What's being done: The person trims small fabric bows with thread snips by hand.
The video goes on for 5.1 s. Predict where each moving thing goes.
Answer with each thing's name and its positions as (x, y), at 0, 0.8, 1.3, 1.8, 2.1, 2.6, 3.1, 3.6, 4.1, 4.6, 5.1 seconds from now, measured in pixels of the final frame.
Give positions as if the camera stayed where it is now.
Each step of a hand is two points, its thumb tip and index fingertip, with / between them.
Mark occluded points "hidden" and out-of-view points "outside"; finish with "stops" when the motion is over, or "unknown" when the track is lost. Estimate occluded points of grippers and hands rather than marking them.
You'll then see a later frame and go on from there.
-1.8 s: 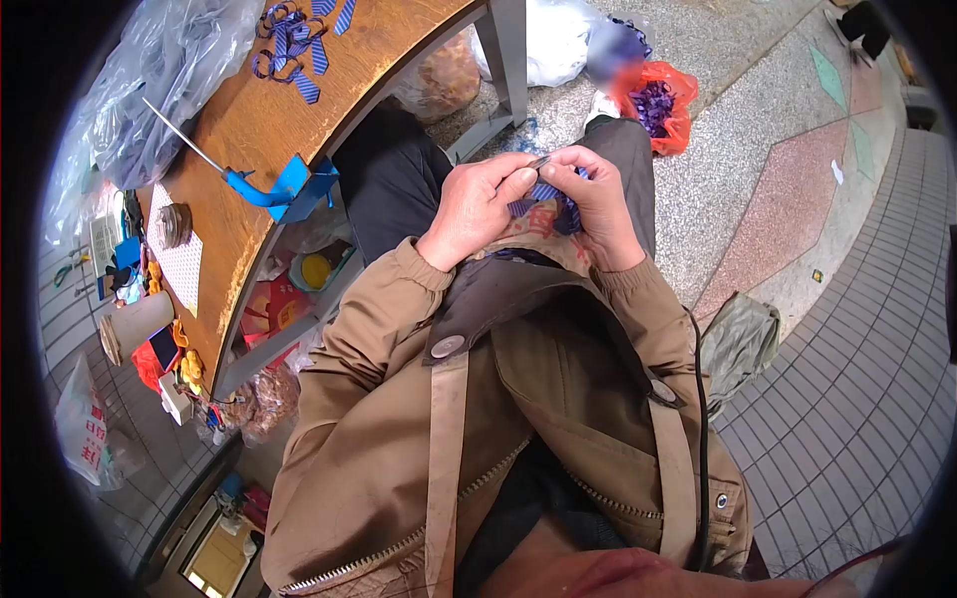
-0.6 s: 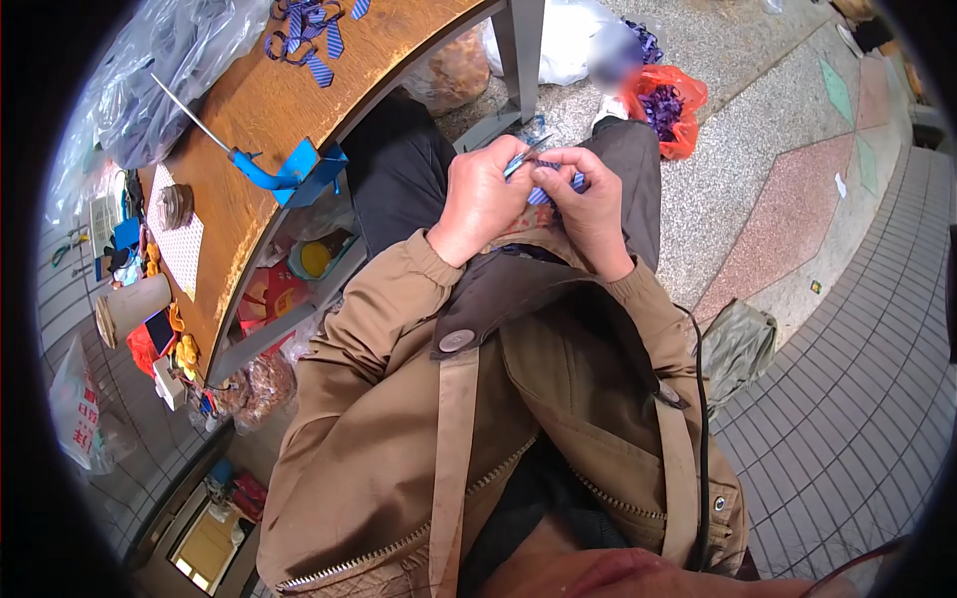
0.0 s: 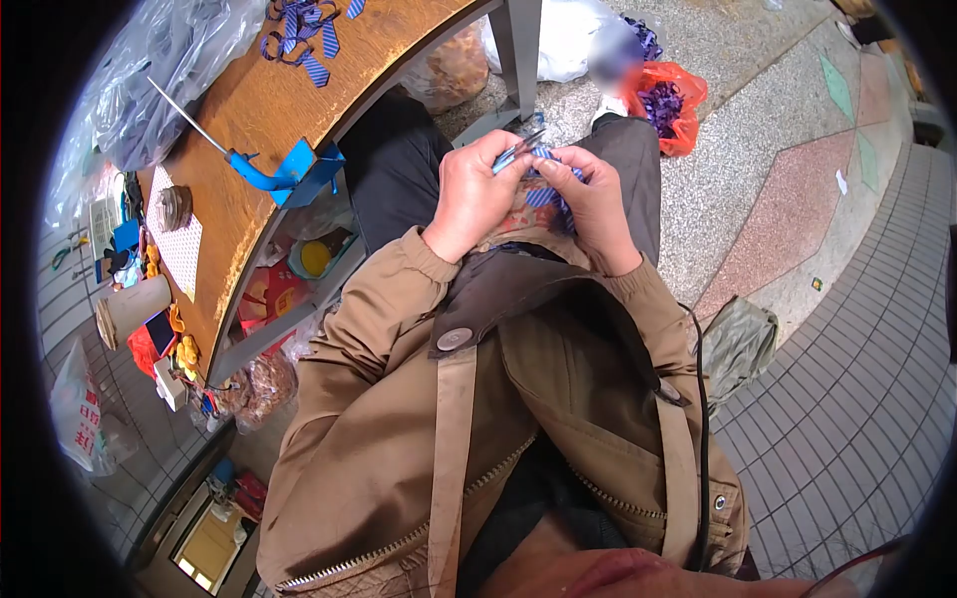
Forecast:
light blue thread snips: (516, 151) (518, 149) (506, 142) (526, 155) (528, 158) (527, 162) (494, 152) (448, 136) (330, 32) (440, 128) (545, 194)
small blue striped fabric tie: (541, 173) (558, 171) (546, 169) (552, 167) (551, 173) (548, 177) (536, 154) (496, 118) (270, 56) (287, 60) (287, 60)
bunch of blue striped fabric ties: (568, 206) (587, 223) (574, 208) (585, 209) (581, 211) (584, 213) (585, 198) (578, 208) (577, 203) (573, 188) (585, 179)
left hand: (521, 164)/(519, 155) (541, 172)/(544, 177) (533, 161)/(533, 170) (525, 167)/(523, 153) (524, 171)/(525, 156) (525, 170)/(527, 156) (521, 165)/(523, 159) (473, 129)/(477, 120) (335, 40)/(329, 29) (470, 125)/(476, 110) (554, 203)/(553, 200)
right hand: (543, 164)/(539, 164) (583, 155)/(575, 179) (556, 167)/(550, 164) (565, 166)/(562, 166) (560, 171)/(557, 171) (559, 171)/(556, 172) (573, 159)/(564, 146) (564, 169)/(552, 166) (564, 154)/(551, 154) (581, 136)/(566, 135) (599, 136)/(587, 134)

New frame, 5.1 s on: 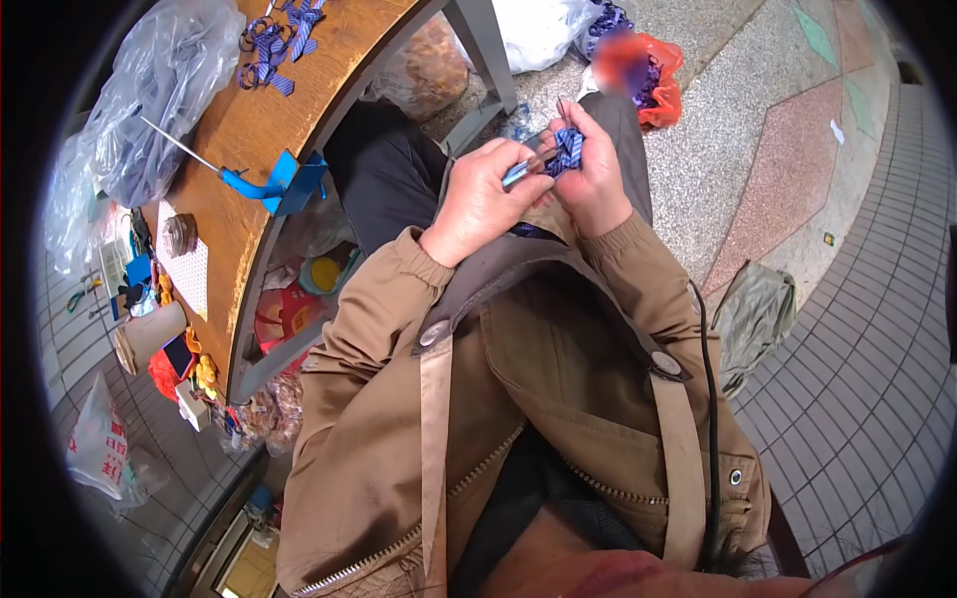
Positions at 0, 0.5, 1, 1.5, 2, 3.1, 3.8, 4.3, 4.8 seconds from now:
light blue thread snips: (526, 167) (500, 177) (473, 145) (497, 144) (498, 141) (506, 146) (515, 144) (518, 145) (510, 139)
small blue striped fabric tie: hidden (541, 178) (512, 149) (521, 151) (517, 150) (561, 129) (554, 135) stops
bunch of blue striped fabric ties: (567, 151) (580, 149) (553, 180) (559, 183) (557, 183) (577, 180) (572, 180) stops
left hand: (536, 175)/(535, 173) (528, 187)/(523, 188) (500, 155)/(501, 153) (498, 151)/(497, 138) (499, 151)/(499, 137) (504, 157)/(506, 149) (510, 160)/(507, 144) (506, 156)/(506, 136) (500, 156)/(497, 138)
right hand: (573, 107)/(562, 107) (582, 109)/(572, 107) (534, 143)/(524, 142) (537, 148)/(529, 148) (533, 149)/(525, 149) (569, 120)/(555, 120) (560, 122)/(546, 124) (561, 122)/(547, 124) (554, 127)/(542, 130)

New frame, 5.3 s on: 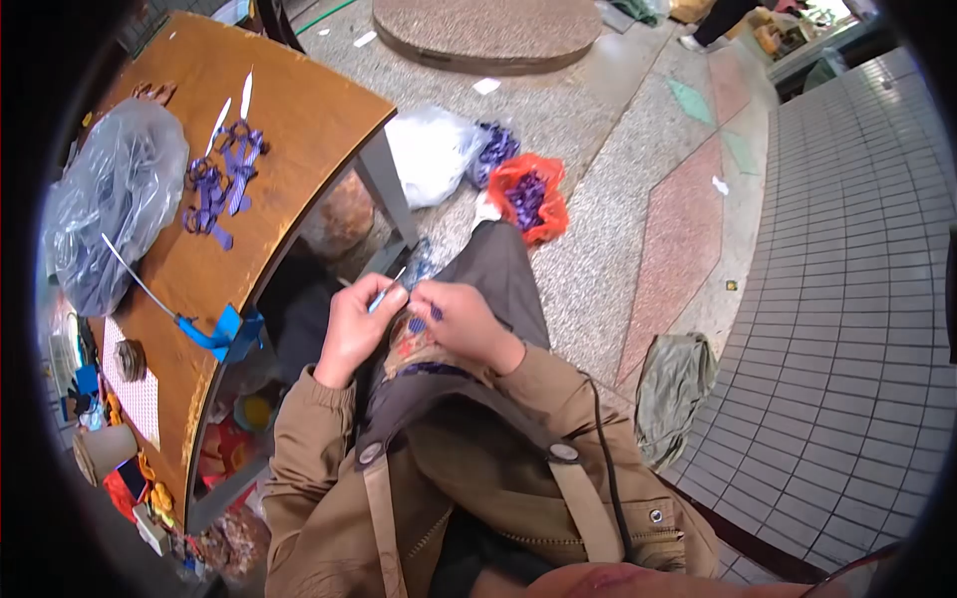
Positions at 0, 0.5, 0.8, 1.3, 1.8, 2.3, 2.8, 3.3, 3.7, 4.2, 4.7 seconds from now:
light blue thread snips: (386, 290) (372, 291) (382, 283) (392, 290) (421, 291) (420, 287) (421, 289) (425, 291) (404, 292) stops
small blue striped fabric tie: (420, 314) (410, 307) (420, 302) (425, 300) (434, 304) stops
bunch of blue striped fabric ties: (435, 314) (457, 302) (462, 318) (464, 321) (461, 324) (463, 321) (463, 320) (462, 322) (468, 321) (457, 335) (457, 329)
left hand: (397, 295)/(395, 299) (394, 295)/(396, 295) (402, 296)/(403, 290) (405, 297)/(412, 293) (421, 299)/(420, 286) (417, 300)/(421, 288) (417, 296)/(418, 278) (420, 302)/(423, 285) (413, 304)/(419, 305) (419, 311)/(409, 309) (429, 309)/(422, 305)
right hand: (418, 309)/(418, 308) (438, 293)/(434, 270) (438, 288)/(430, 275) (440, 292)/(436, 287) (435, 295)/(434, 292) (435, 294)/(433, 290) (437, 291)/(435, 287) (436, 295)/(434, 291) (446, 290)/(443, 281) (439, 307)/(436, 311) (440, 301)/(440, 297)

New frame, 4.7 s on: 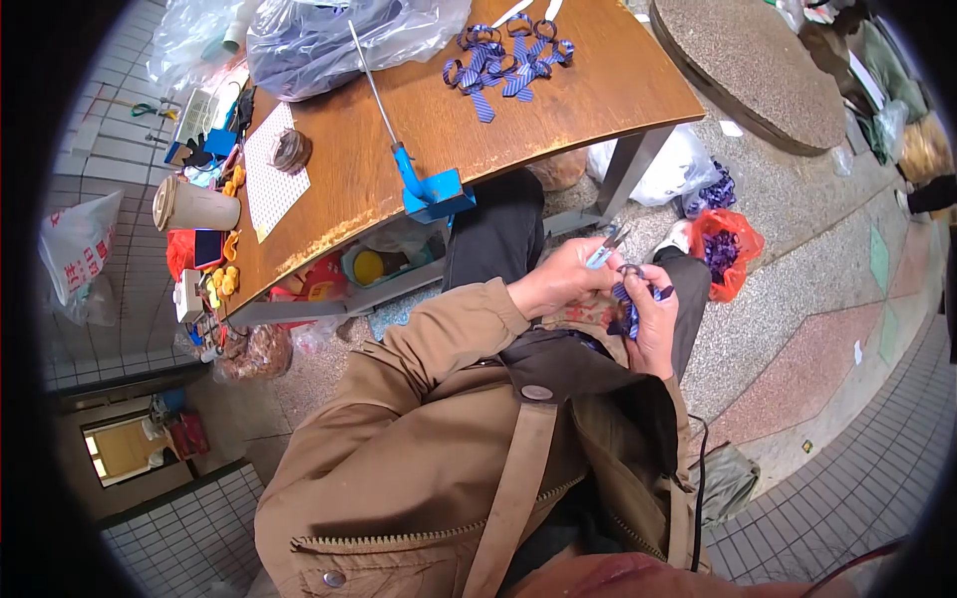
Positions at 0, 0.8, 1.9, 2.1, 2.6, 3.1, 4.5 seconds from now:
light blue thread snips: (606, 251) (611, 278) (612, 251) (612, 249) (592, 247) (525, 139) (575, 216)
small blue striped fabric tie: (628, 277) (619, 283) (621, 268) (622, 266) (621, 267) (544, 122) hidden
bunch of blue striped fabric ties: (628, 312) (619, 314) (633, 316) (633, 316) (631, 313) (664, 262) (618, 284)
left hand: (622, 280)/(617, 272) (599, 271)/(615, 263) (609, 262)/(607, 247) (606, 261)/(606, 252) (604, 267)/(599, 266) (540, 156)/(538, 148) (598, 237)/(603, 231)
right hand: (631, 279)/(632, 275) (619, 276)/(618, 268) (633, 271)/(632, 268) (635, 272)/(634, 270) (633, 269)/(631, 263) (646, 253)/(652, 248) (630, 240)/(615, 238)

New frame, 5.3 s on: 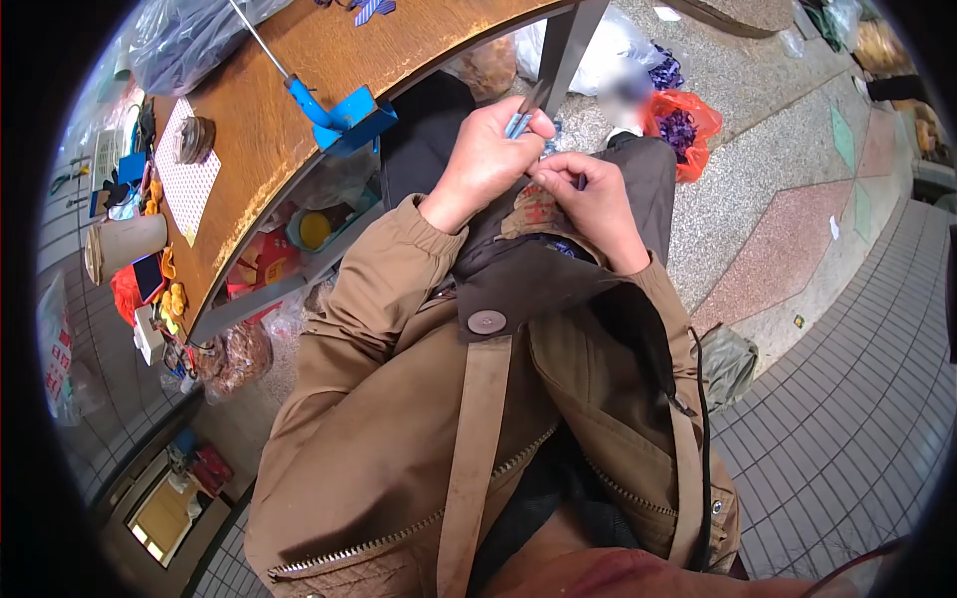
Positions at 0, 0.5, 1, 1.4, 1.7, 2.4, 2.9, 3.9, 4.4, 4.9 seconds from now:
light blue thread snips: (523, 115) (532, 117) (545, 139) (524, 131) (525, 131) (551, 136) (550, 138) (545, 133) (561, 143) (557, 143)
small blue striped fabric tie: (549, 155) (585, 134) (581, 134) (581, 136) (578, 141) (588, 135) (586, 136) (594, 140) (591, 136) (591, 131)
bunch of blue striped fabric ties: (580, 184) (593, 196) (584, 199) (591, 201) (594, 205) (596, 198) (594, 198) (611, 186) stops
left hand: (532, 143)/(545, 137) (531, 133)/(532, 123) (536, 149)/(536, 133) (541, 149)/(543, 142) (544, 139)/(547, 141) (541, 146)/(539, 133) (545, 147)/(547, 136) (536, 148)/(538, 138) (556, 158)/(558, 142) (544, 156)/(546, 148)
right hand: (541, 179)/(539, 173) (573, 153)/(569, 154) (565, 151)/(563, 150) (571, 156)/(570, 156) (569, 160)/(567, 162) (583, 149)/(580, 153) (576, 153)/(574, 155) (605, 131)/(598, 139) stops

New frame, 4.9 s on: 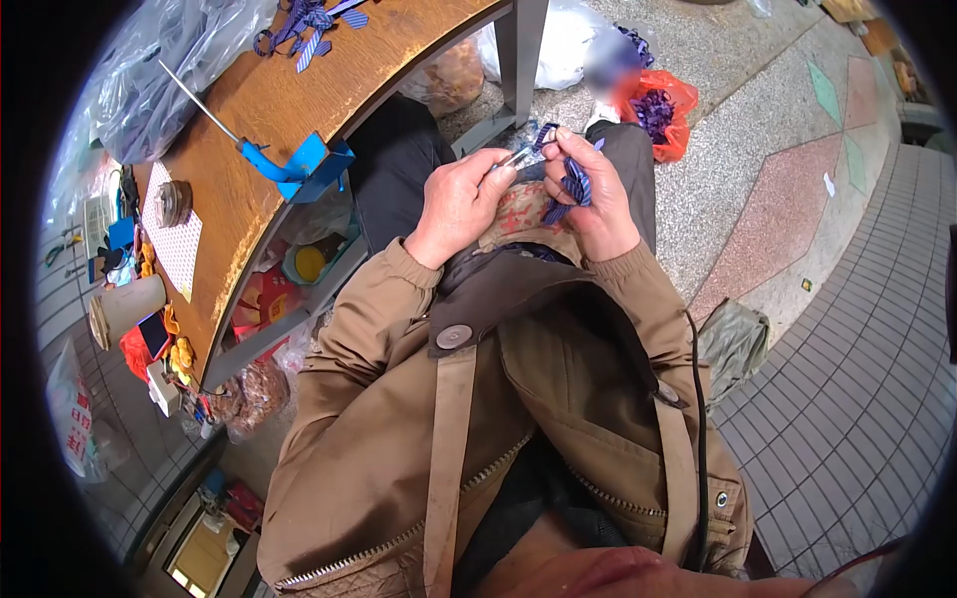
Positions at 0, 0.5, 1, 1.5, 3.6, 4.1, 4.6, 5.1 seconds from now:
light blue thread snips: (517, 158) (521, 158) (492, 169) (522, 168) (500, 153) (504, 152) (507, 152) (473, 144)
small blue striped fabric tie: (550, 139) (541, 140) (550, 148) (552, 177) (526, 149) (515, 140) (503, 131) (489, 120)
bunch of blue striped fabric ties: (573, 187) (566, 188) (572, 188) (567, 225) (564, 205) (566, 208) stops
right hand: (567, 134)/(556, 141) (559, 135)/(551, 141) (558, 149)/(547, 152) (539, 183)/(533, 186) (538, 158)/(534, 158) unknown

